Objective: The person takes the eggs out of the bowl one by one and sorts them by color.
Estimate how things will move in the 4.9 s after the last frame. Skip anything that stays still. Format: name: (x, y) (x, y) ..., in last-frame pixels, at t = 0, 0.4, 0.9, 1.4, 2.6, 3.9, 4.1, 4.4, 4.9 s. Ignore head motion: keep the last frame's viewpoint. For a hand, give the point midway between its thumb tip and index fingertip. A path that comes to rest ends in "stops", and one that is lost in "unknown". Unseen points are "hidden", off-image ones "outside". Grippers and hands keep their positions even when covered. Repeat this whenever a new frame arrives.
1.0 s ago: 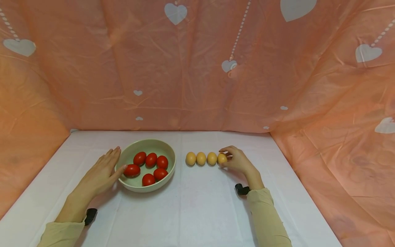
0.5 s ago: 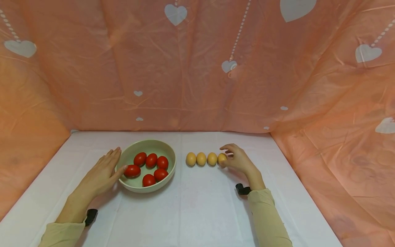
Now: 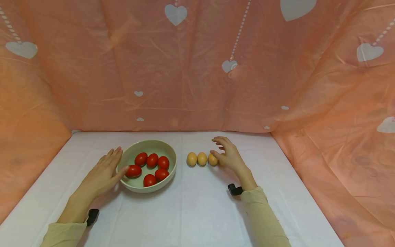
red egg: (152, 161) (152, 161) (152, 161) (152, 161) (151, 162) (151, 157) (153, 157) (160, 157) (176, 161)
right hand: (209, 146) (194, 144) (171, 146) (156, 152) (146, 164) (147, 158) (149, 158) (155, 159) (172, 163)

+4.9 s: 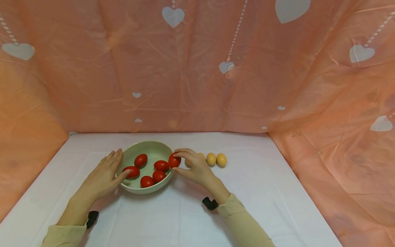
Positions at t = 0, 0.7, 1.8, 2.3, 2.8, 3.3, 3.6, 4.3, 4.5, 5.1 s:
red egg: (175, 161) (190, 174) (191, 180) stops
right hand: (170, 163) (186, 176) (186, 185) (185, 184) (184, 180) (174, 162) (166, 159) (155, 166) (155, 167) (156, 169)

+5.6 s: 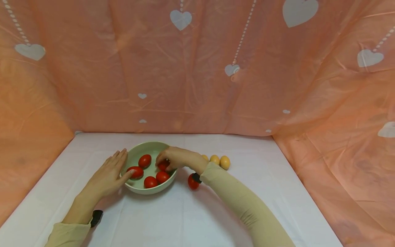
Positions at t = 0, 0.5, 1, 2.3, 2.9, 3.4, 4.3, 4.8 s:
red egg: (164, 165) (162, 161) (171, 156) (206, 170) (207, 179) stops
right hand: (159, 169) (156, 164) (165, 157) (201, 170) (202, 180) (200, 181) (200, 178) (193, 161)

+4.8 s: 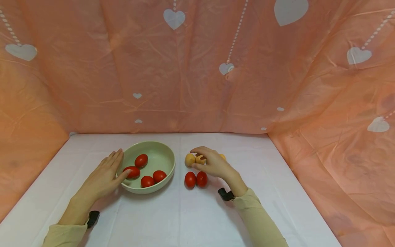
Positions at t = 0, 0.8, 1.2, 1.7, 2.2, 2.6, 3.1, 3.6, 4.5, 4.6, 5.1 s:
red egg: (141, 161) (141, 161) (141, 161) (141, 161) (143, 163) (143, 163) (144, 160) (148, 155) (180, 155) (184, 157) (203, 164)
right hand: (189, 160) (151, 157) (142, 157) (138, 158) (137, 164) (137, 164) (138, 161) (143, 157) (175, 157) (180, 158) (200, 165)

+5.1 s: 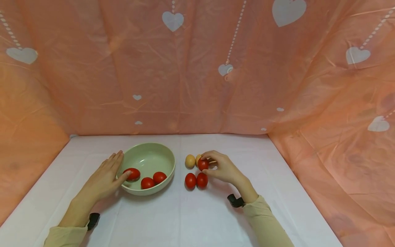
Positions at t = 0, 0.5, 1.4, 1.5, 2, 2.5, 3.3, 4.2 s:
red egg: (203, 165) (212, 171) (213, 179) stops
right hand: (200, 166) (209, 172) (209, 181) (209, 181) (209, 181) (209, 178) (180, 164) (154, 172)

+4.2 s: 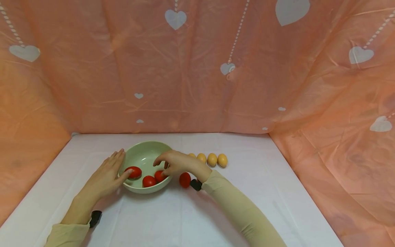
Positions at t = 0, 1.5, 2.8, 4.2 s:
red egg: (160, 176) (158, 174) (173, 158) (224, 167)
right hand: (156, 171) (153, 175) (169, 159) (221, 166)

